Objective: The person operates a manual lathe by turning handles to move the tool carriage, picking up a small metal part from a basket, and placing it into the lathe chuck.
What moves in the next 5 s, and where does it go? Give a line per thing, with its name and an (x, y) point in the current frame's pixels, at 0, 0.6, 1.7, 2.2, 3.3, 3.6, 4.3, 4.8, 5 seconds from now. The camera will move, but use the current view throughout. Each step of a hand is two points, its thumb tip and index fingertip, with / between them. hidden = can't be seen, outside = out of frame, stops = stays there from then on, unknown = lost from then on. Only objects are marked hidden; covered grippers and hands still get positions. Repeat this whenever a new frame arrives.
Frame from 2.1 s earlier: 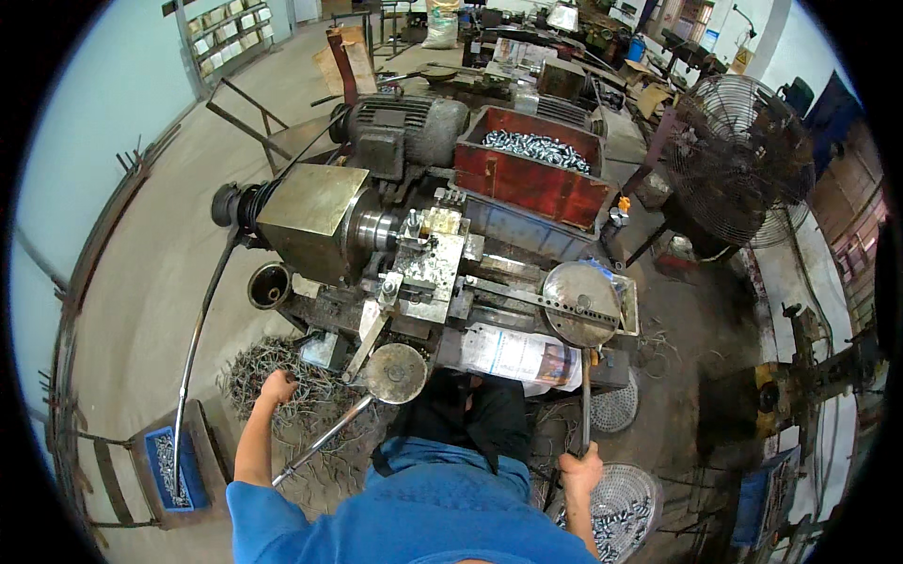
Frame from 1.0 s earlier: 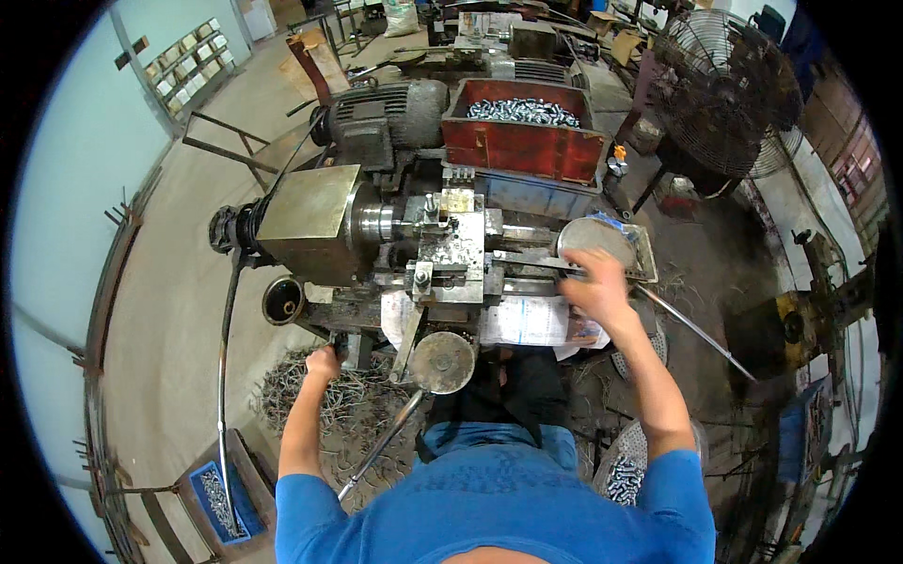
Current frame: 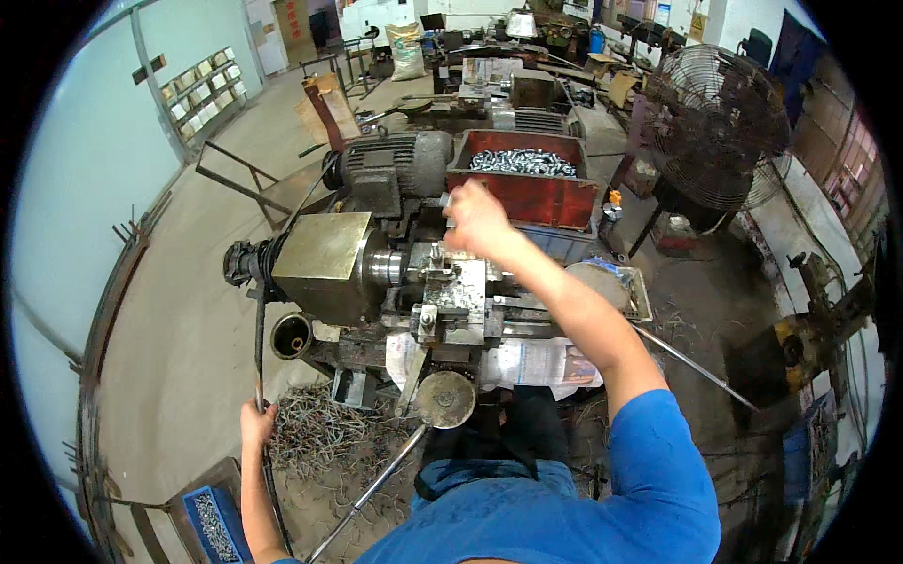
steel carriage feed lever: (697, 367) (697, 367) (697, 367) (697, 367) (697, 367) (697, 367) (703, 375) (655, 393) (628, 409)
long curved chuck clamping lever: (260, 392) (235, 382) (257, 387) (262, 391) (265, 399) (210, 397) (228, 394) stops
small cylindrical metal part: hidden hidden (644, 482) (423, 262) (422, 263) (413, 265) stops
left hand: (274, 406)/(266, 411) (242, 392)/(244, 393) (264, 400)/(262, 404) (274, 399)/(272, 406) (276, 431)/(262, 423) (200, 414)/(200, 412) (331, 388)/(327, 382) (331, 442)/(326, 434) (331, 450)/(326, 442)
right hand: (456, 235)/(454, 218) (661, 436)/(670, 421) (641, 490)/(645, 482) (444, 289)/(436, 277) (423, 285)/(422, 275) (417, 285)/(418, 275) (654, 359)/(655, 339) (672, 439)/(682, 433) (627, 473)/(639, 469)

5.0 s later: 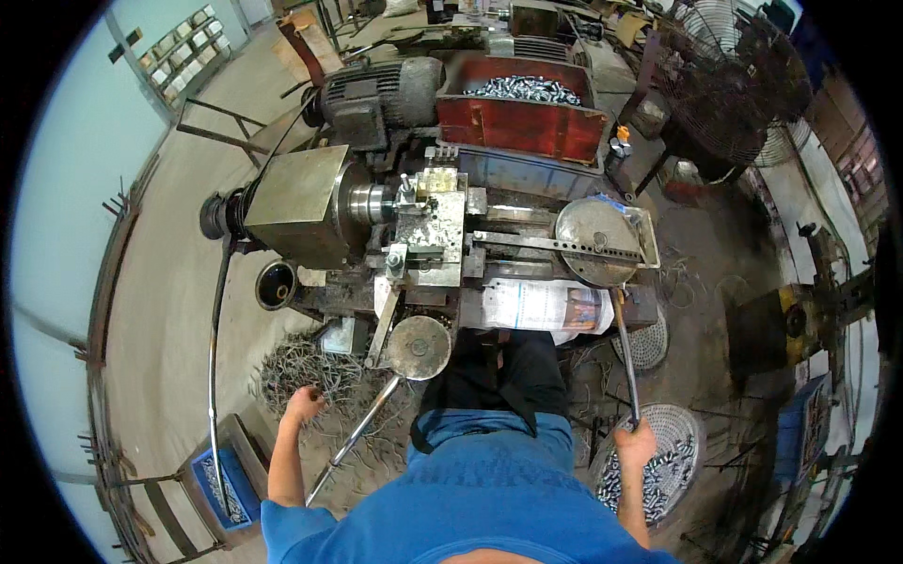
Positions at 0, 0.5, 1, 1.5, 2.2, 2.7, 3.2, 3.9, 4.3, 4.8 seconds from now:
steel carriage feed lever: (628, 361) (632, 365) (699, 317) (705, 325) stops
long curved chuck clamping lever: (213, 352) (213, 352) (213, 352) (213, 352) (241, 359) (241, 355) (224, 349) (229, 342) (225, 398) (225, 398)
small cylindrical metal part: (399, 204) (399, 204) (399, 204) (399, 204) (387, 201) (452, 66) hidden hidden hidden hidden
small cylindrical metal part: hidden hidden hidden hidden hidden hidden hidden (604, 451) (632, 384) (460, 312)
left hand: (322, 400)/(317, 393) (328, 392)/(327, 385) (328, 336)/(315, 334) (335, 344)/(323, 341) (259, 370)/(243, 380) (256, 363)/(253, 371) (235, 354)/(238, 354) (241, 349)/(244, 351) (297, 335)/(288, 312) (442, 331)/(439, 336)
right hand: (624, 432)/(636, 428) (628, 429)/(642, 426) (668, 331)/(690, 304) (626, 289)/(629, 263) (398, 224)/(398, 216) (472, 113)/(455, 75) (679, 319)/(682, 297) (601, 458)/(606, 456) (619, 411)/(624, 388) (472, 364)/(445, 339)

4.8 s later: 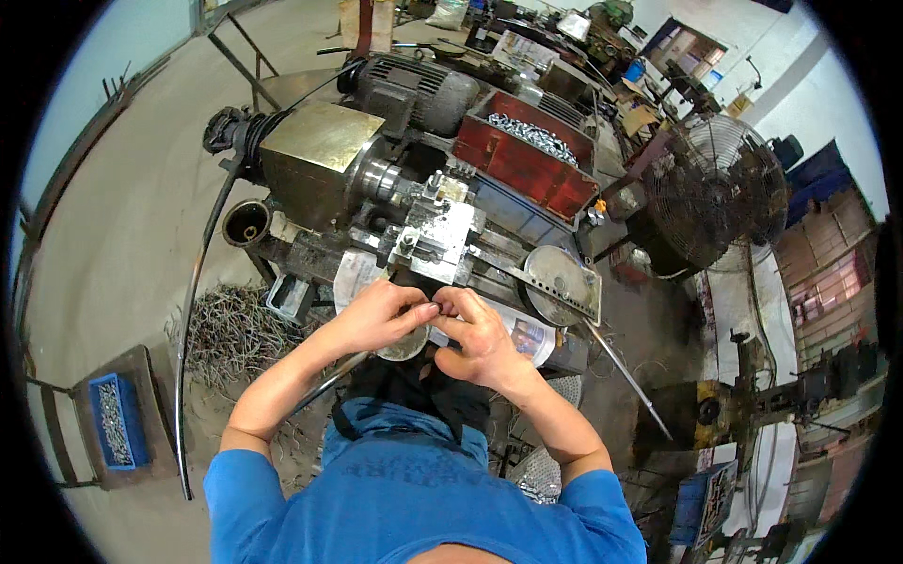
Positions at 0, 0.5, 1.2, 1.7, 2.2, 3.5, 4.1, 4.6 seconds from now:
steel carriage feed lever: (631, 378) (631, 378) (631, 378) (631, 378) (631, 378) (554, 391) (623, 380) (629, 381)
long curved chuck clamping lever: (186, 310) (186, 310) (190, 299) (143, 272) (166, 267) stops
small cylindrical metal part: (435, 306) (427, 218) (410, 189) (411, 195) (388, 194) stops
left hand: (435, 310)/(422, 317) (321, 252)/(324, 246) (200, 331)/(189, 328) (127, 300)/(125, 293) (282, 292)/(272, 288) (234, 349)/(233, 348) (258, 300)/(253, 297) (291, 302)/(280, 306)
right hand: (448, 350)/(432, 320) (429, 256)/(413, 232) (412, 208)/(402, 201) (409, 211)/(408, 206) (544, 304)/(546, 292) (535, 443)/(544, 441) (616, 390)/(635, 375) (556, 412)/(563, 399)

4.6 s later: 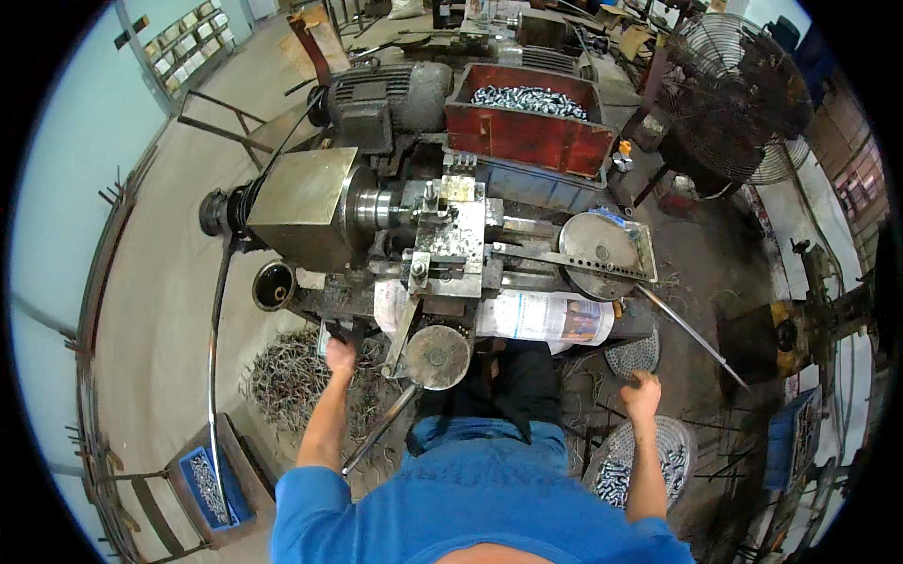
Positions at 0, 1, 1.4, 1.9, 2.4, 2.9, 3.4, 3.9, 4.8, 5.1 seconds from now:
long curved chuck clamping lever: (213, 355) (239, 363) (241, 356) (222, 358) (245, 359) (245, 359) (245, 359) (245, 359) (247, 379) (232, 380)
small cylindrical metal part: hidden hidden hidden hidden (619, 463) (637, 430) (470, 346) (427, 252) (410, 203) (415, 204)
left hand: (344, 338)/(335, 344) (259, 381)/(248, 384) (259, 372)/(256, 376) (239, 368)/(241, 371) (323, 339)/(320, 309) (348, 359)/(344, 333) (472, 346)/(465, 351) (345, 304)/(349, 297) (257, 396)/(243, 388) (232, 398)/(224, 389)
right hand: (628, 387)/(633, 371) (409, 236)/(409, 228) (467, 152)/(455, 112) (638, 372)/(643, 350) (606, 482)/(611, 476) (619, 453)/(626, 434) (492, 389)/(471, 359) (453, 290)/(433, 270) (418, 223)/(418, 216) (423, 227)/(421, 215)

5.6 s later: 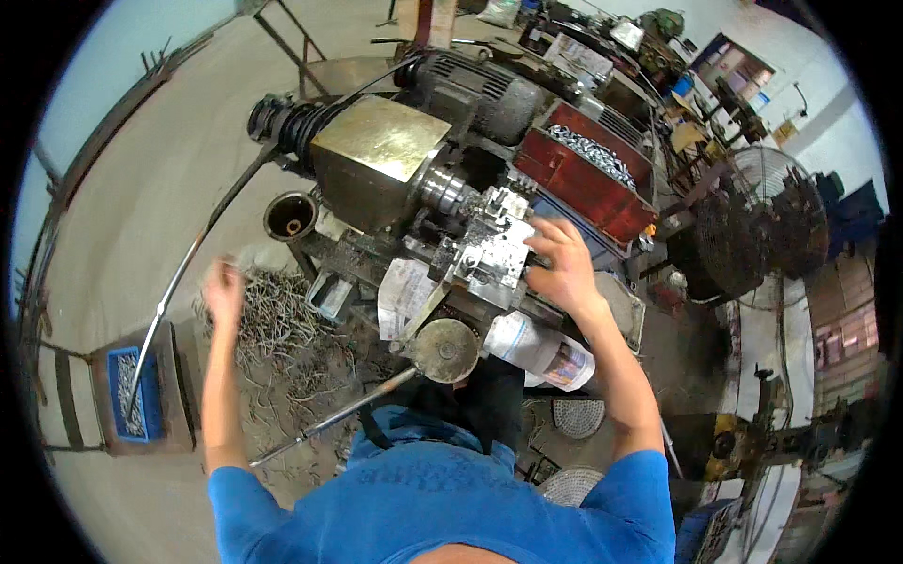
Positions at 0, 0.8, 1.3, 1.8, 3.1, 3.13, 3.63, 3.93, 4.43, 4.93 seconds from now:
steel carriage feed lever: (667, 446) (640, 419) (588, 414) (652, 416) (660, 409) stops
long curved chuck clamping lever: (172, 286) (172, 286) (172, 286) (172, 286) (197, 260) (193, 276) (226, 284) (227, 281) (209, 269) (213, 253)
metal tool carriage: (492, 251) (457, 243) (458, 237) (458, 240) (490, 254) stops
small cylindrical metal part: (470, 202) (470, 202) (470, 202) (470, 202) (463, 197) (460, 196) (487, 171) hidden hidden hidden
left hand: (232, 278)/(224, 267) (264, 329)/(257, 321) (261, 347)/(259, 347) (285, 305)/(279, 301) (199, 253)/(192, 247) (196, 266)/(187, 264) (237, 304)/(229, 311) (240, 300)/(234, 304) (228, 286)/(223, 287) (226, 265)/(218, 271)
right hand: (533, 268)/(527, 243) (633, 437)/(641, 434) (559, 467)/(570, 462) (647, 425)/(665, 412) (463, 228)/(464, 216) (460, 226)/(461, 216) (487, 203)/(488, 184) (529, 240)/(527, 195) (584, 482)/(589, 477) (537, 523)/(540, 513)

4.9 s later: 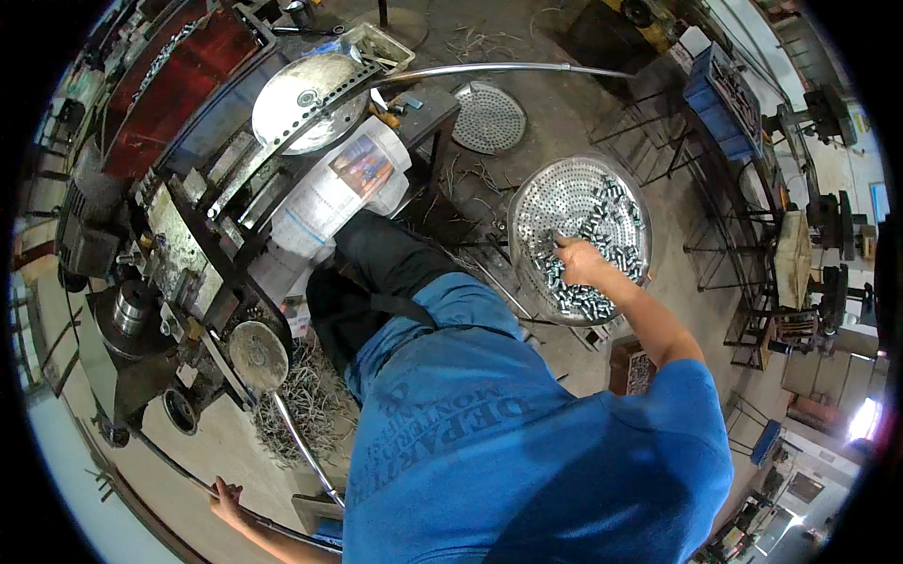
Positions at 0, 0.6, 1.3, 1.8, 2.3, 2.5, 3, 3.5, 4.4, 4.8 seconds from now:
steel carriage feed lever: (505, 66) (505, 66) (505, 66) (505, 66) hidden hidden hidden (512, 69) (460, 161) (479, 131)
long curved chuck clamping lever: (205, 488) (220, 510) (220, 510) (220, 510) (242, 507) (241, 500) (226, 531) (221, 519) stops
small cylindrical metal part: (556, 241) (520, 212) (258, 315) (162, 268) (154, 254) (156, 249) (149, 268) stops
left hand: (214, 475)/(220, 481) (203, 481)/(191, 476) (227, 350)/(259, 361) (179, 444)/(187, 432) (258, 497)/(267, 506) (262, 493)/(265, 500) (233, 522)/(230, 523) (251, 395)/(244, 392) (290, 444)/(287, 437) (281, 432)/(279, 426)
right hand: (566, 271)/(558, 259) (525, 246)/(512, 223) (288, 366)/(246, 367) (190, 314)/(162, 313) (167, 277)/(157, 275) (166, 277)/(157, 275) (156, 290)/(139, 293) (398, 97)/(374, 80) (497, 231)/(503, 212) (528, 173)/(530, 150)

